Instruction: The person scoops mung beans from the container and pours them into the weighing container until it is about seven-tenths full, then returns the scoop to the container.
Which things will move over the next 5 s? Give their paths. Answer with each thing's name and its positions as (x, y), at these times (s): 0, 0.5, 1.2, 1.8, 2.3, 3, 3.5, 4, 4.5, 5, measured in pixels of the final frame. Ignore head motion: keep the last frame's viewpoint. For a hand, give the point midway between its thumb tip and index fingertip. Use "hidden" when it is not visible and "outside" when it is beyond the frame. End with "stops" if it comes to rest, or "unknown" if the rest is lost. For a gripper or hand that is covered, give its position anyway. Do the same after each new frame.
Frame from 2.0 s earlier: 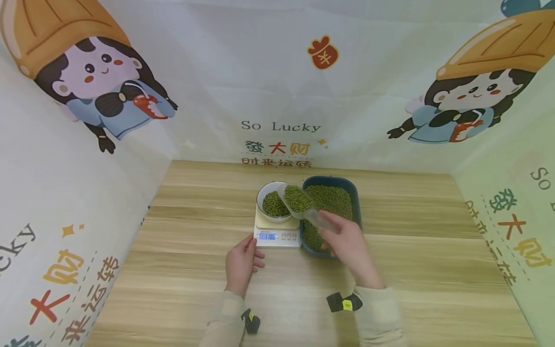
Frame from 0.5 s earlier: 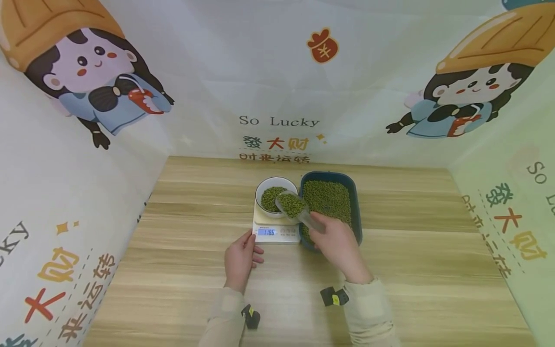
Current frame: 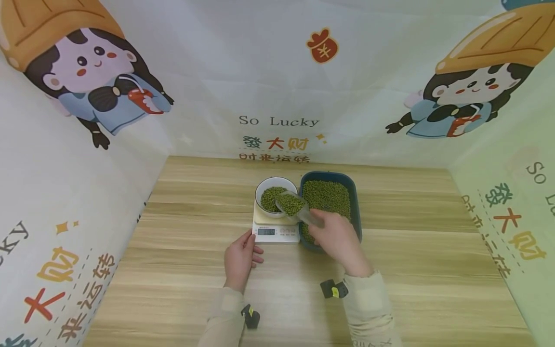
clear plastic scoop: (297, 207) (296, 208) (299, 204) (299, 202) (306, 204) (310, 200) (306, 200) (299, 195) (300, 195) (307, 197)
right hand: (302, 214) (301, 214) (303, 208) (303, 206) (309, 207) (314, 205) (310, 204) (303, 199) (303, 199) (309, 202)

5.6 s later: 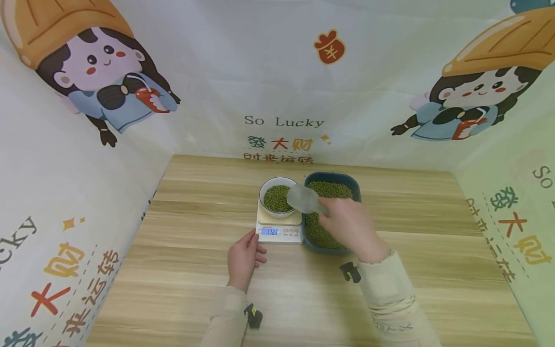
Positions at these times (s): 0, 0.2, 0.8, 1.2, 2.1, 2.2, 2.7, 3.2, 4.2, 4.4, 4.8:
clear plastic scoop: (308, 201) (305, 200) (331, 201) (350, 239) (324, 200) (324, 201) (324, 202) (325, 203) (328, 189) stops
right hand: (310, 205) (308, 204) (332, 202) (343, 221) (322, 208) (322, 208) (321, 211) (322, 212) (326, 208) stops

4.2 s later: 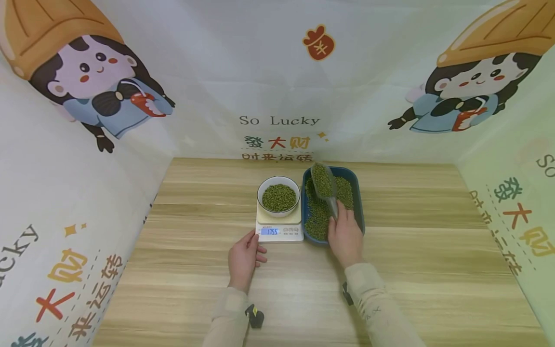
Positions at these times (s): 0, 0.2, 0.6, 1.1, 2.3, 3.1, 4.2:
clear plastic scoop: (326, 187) (330, 184) (328, 185) (347, 181) (311, 189) (298, 190) (295, 193)
right hand: (325, 206) (327, 205) (327, 205) (339, 202) (314, 202) (302, 201) (299, 203)

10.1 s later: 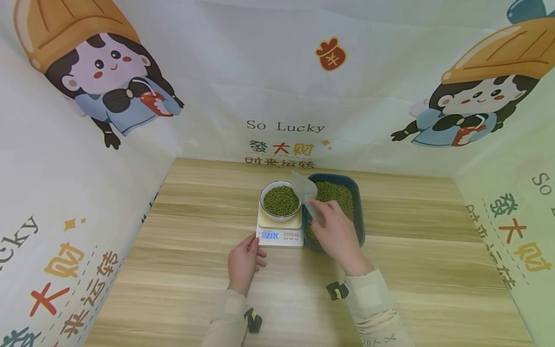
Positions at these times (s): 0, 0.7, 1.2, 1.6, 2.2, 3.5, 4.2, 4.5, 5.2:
clear plastic scoop: (305, 192) (300, 194) (328, 174) (345, 220) (356, 227) (341, 201) (342, 202) (332, 204) (328, 205)
right hand: (303, 207) (299, 212) (322, 200) (341, 224) (359, 215) (342, 213) (335, 215) (328, 215) (327, 215)

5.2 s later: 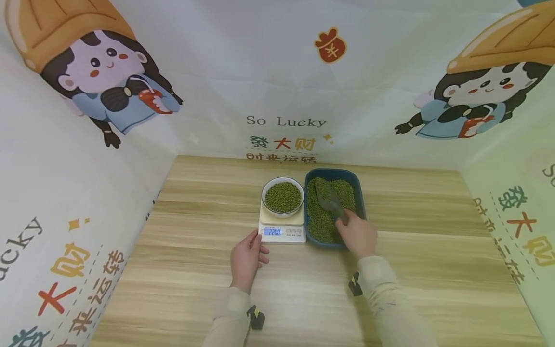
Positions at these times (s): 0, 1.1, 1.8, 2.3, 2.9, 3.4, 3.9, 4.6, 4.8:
clear plastic scoop: (330, 201) (331, 191) (342, 186) (338, 191) (318, 187) (305, 188) (301, 192) stops
right hand: (329, 211) (331, 206) (337, 206) (335, 210) (325, 207) (309, 206) (304, 206) stops

